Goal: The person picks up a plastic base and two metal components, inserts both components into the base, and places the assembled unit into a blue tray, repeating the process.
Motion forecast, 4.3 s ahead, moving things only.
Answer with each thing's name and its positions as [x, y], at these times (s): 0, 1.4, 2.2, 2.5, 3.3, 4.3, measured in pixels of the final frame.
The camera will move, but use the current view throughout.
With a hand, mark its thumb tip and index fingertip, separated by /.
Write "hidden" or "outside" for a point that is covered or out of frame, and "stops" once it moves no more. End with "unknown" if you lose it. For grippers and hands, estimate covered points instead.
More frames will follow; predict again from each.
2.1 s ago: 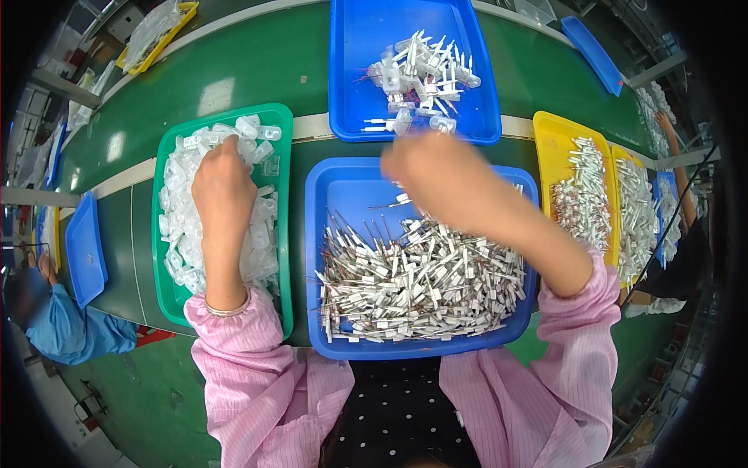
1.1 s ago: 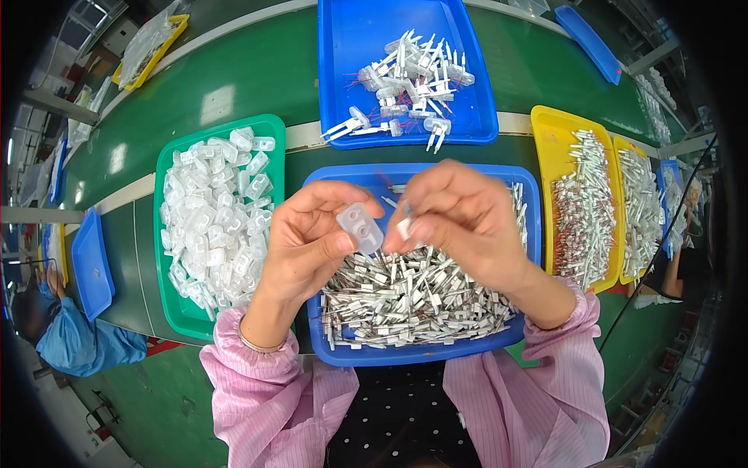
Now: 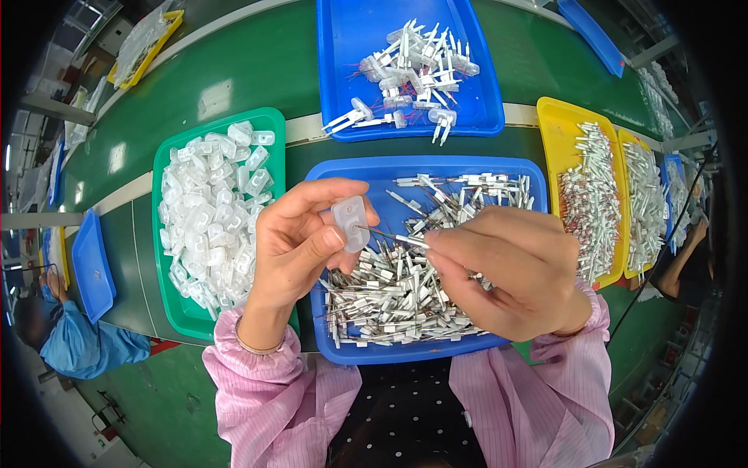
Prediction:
translucent plastic base: [351, 223] [366, 231] [336, 191] [358, 207] [362, 220] [372, 225]
white metal pin with wire: [414, 242] [389, 232] [373, 188] [373, 206] [407, 220] [419, 225]
white metal pin with red wire: hidden hidden hidden [518, 180] [417, 239] [421, 236]
left hand: [341, 234]/[356, 182] [373, 256]/[373, 217] [342, 210]/[335, 172] [354, 224]/[357, 180] [366, 243]/[361, 193] [379, 247]/[372, 211]
right hand: [450, 255]/[441, 236] [409, 239]/[406, 223] [591, 146]/[589, 144] [533, 183]/[529, 170] [442, 252]/[437, 237] [403, 236]/[408, 230]

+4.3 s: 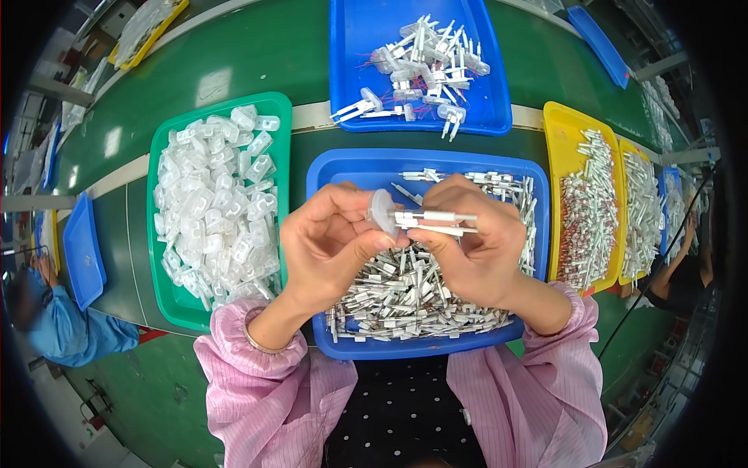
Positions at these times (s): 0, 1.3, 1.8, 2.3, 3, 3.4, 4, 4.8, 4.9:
translucent plastic base: hidden [343, 165] [383, 197] [383, 204] [381, 211] [388, 215] [374, 238] [371, 189] [378, 191]
white metal pin with wire: [409, 194] [439, 188] [476, 197] [470, 222] [466, 226] [429, 217] [430, 245] [416, 196] [417, 195]
left hand: [389, 238]/[383, 200] [342, 176]/[348, 138] [374, 203]/[398, 155] [384, 222]/[399, 170] [383, 227]/[401, 174] [393, 233]/[402, 186] [390, 252]/[389, 202] [378, 201]/[386, 164] [380, 204]/[390, 164]
right hand: [414, 227]/[419, 221] [443, 203]/[437, 192] [483, 198]/[491, 180] [477, 222]/[494, 212] [472, 228]/[486, 219] [443, 221]/[444, 213] [448, 255]/[448, 242] [588, 159]/[584, 153] [572, 165]/[569, 155]

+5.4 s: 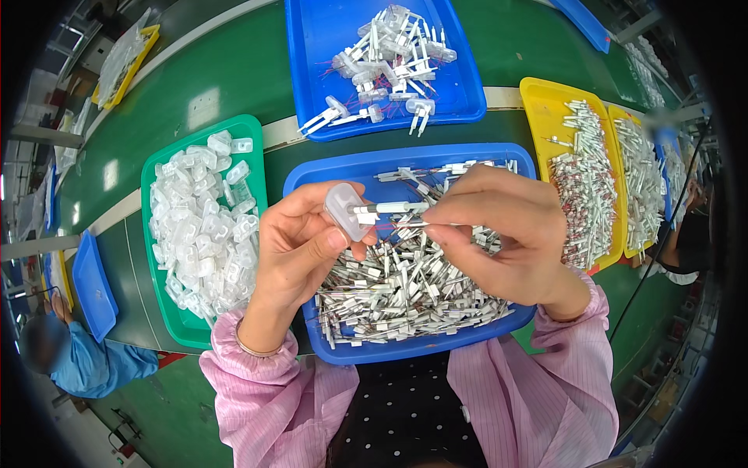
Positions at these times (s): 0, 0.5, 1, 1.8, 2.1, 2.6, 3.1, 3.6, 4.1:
translucent plastic base: [347, 211] [357, 220] [362, 215] [374, 6] [331, 49] stops
white metal pin with wire: [389, 208] [408, 218] [412, 213] [336, 68] [318, 39] stops
white metal pin with red wire: [427, 223] [425, 259] [416, 223] [332, 73] [313, 44] stops
translucent plastic base: hidden hidden hidden hidden [226, 166] [298, 176] [332, 197] [332, 206] [329, 208]
white metal pin with wire: hidden hidden [396, 175] [396, 175] [377, 181] [391, 182] [409, 197] [409, 201] [397, 222]
left hand: [342, 234]/[353, 182] [360, 243]/[363, 186] [355, 236]/[359, 196] [235, 172]/[238, 162] [238, 167]/[226, 155] [286, 174]/[285, 178] [315, 216]/[328, 157] [315, 225]/[327, 163] [325, 234]/[325, 171]
right hand: [441, 228]/[438, 217] [421, 258]/[411, 241] [395, 231]/[392, 221] [377, 5]/[398, 5] [409, 172]/[405, 168] [406, 194]/[399, 181] [434, 199]/[428, 183] [431, 210]/[433, 190] [429, 237]/[434, 212]

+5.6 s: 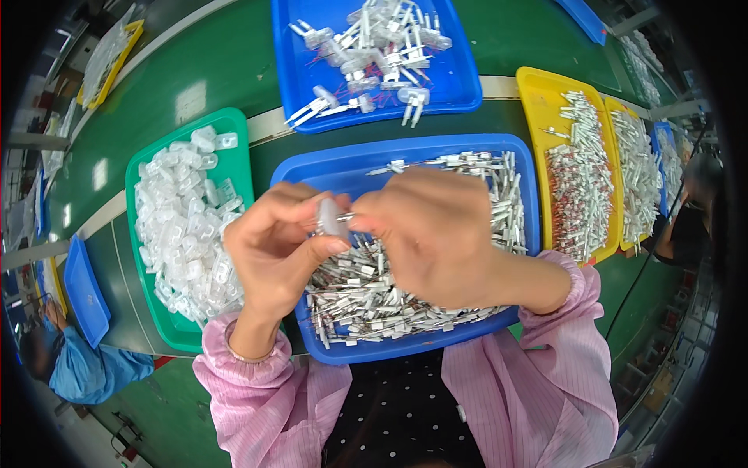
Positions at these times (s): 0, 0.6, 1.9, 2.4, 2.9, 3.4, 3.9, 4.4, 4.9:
translucent plastic base: [330, 220] [328, 197] [310, 209] [318, 219] [307, 225] outside outside stops
white metal pin with wire: [348, 218] [357, 197] [379, 203] [393, 209] [394, 212] outside hidden hidden hidden
white metal pin with red wire: hidden [553, 129] [380, 238] [396, 219] [389, 223] outside hidden hidden hidden
translucent plastic base: [226, 142] [226, 142] [226, 142] [226, 142] [226, 142] [229, 138] [228, 135] [285, 180] [292, 184]
white metal pin with wire: hidden hidden hidden hidden [383, 171] [383, 171] [385, 175] [387, 180] [340, 197]
left hand: [345, 246]/[326, 207] [316, 214]/[305, 176] [326, 236]/[317, 174] [334, 237]/[335, 195] [344, 245]/[323, 204] [215, 147]/[219, 136] [244, 143]/[236, 117] [263, 160]/[289, 170] [349, 227]/[350, 190]
right hand: [371, 217]/[369, 216] [560, 127]/[557, 121] [402, 247]/[398, 233] [377, 225]/[382, 219] [360, 227]/[373, 221] outside [397, 185]/[393, 186] [415, 194]/[404, 181] [376, 204]/[366, 190]

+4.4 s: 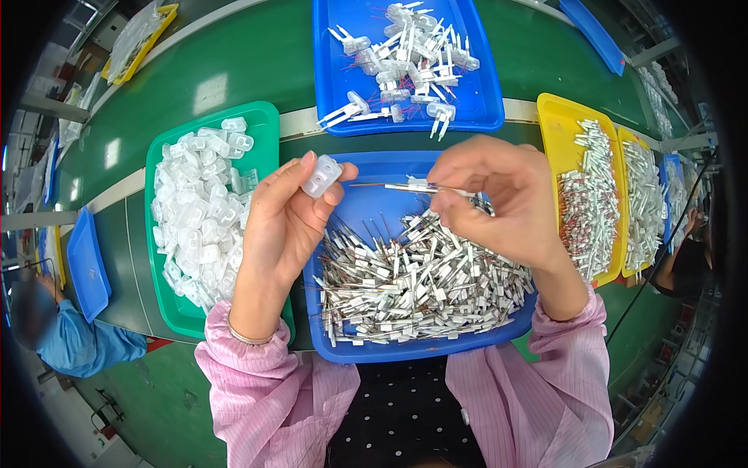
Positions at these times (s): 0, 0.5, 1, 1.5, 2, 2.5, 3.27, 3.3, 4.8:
translucent plastic base: [320, 175] [328, 180] [337, 186] [355, 209] [353, 222] [354, 221] [366, 232] [367, 233] [366, 199]
white metal pin with wire: [421, 186] [377, 197] [454, 171] [444, 206] [447, 218] [439, 235] [389, 233] [390, 233] [394, 200]
left hand: [301, 154]/[325, 167] [377, 227]/[382, 192] [322, 189]/[342, 158] [346, 216]/[353, 163] [348, 240]/[356, 184] [351, 240]/[351, 169] [374, 250]/[371, 212] [375, 251]/[370, 213] [354, 213]/[369, 171]
right hand: [443, 202]/[435, 189] [408, 207]/[400, 193] [474, 184]/[462, 158] [450, 215]/[452, 200] [456, 223]/[456, 208] [454, 241]/[456, 225] [411, 237]/[409, 232] [412, 236]/[411, 231] [473, 230]/[473, 216]

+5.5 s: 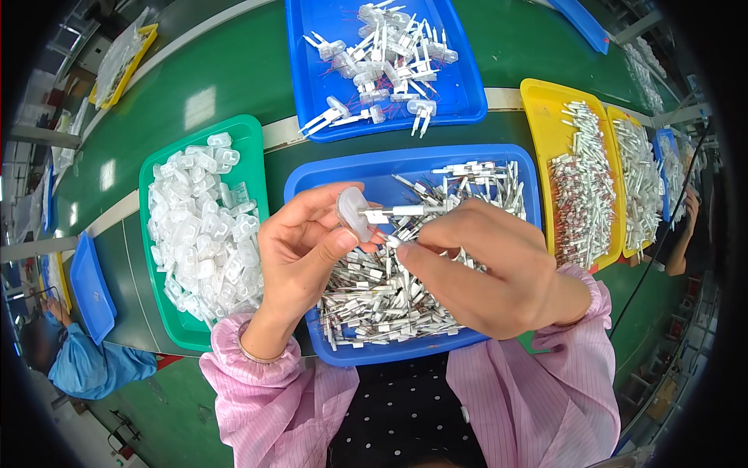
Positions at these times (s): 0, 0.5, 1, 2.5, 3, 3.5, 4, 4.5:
translucent plastic base: [354, 214] [352, 214] [338, 175] hidden hidden hidden hidden hidden
white metal pin with wire: [400, 212] [394, 209] [377, 158] hidden hidden hidden hidden hidden
white metal pin with red wire: [397, 243] [413, 220] [384, 168] hidden hidden hidden hidden hidden
translucent plastic base: hidden hidden hidden [361, 200] [358, 199] [361, 219] [362, 219] [374, 227]
white metal pin with wire: hidden hidden hidden [440, 199] [458, 172] [434, 227] [412, 238] [416, 224]
left hand: [353, 234]/[354, 188] [352, 236]/[357, 202] [312, 192]/[308, 159] [359, 196]/[363, 172] [349, 198]/[364, 166] [347, 232]/[366, 170] [350, 234]/[365, 175] [344, 237]/[360, 196]
right hand: [433, 260]/[416, 248] [394, 229]/[390, 217] [372, 170]/[369, 165] [434, 165]/[438, 170] [466, 187]/[465, 155] [457, 237]/[456, 218] [446, 262]/[446, 241] [444, 235]/[436, 212]

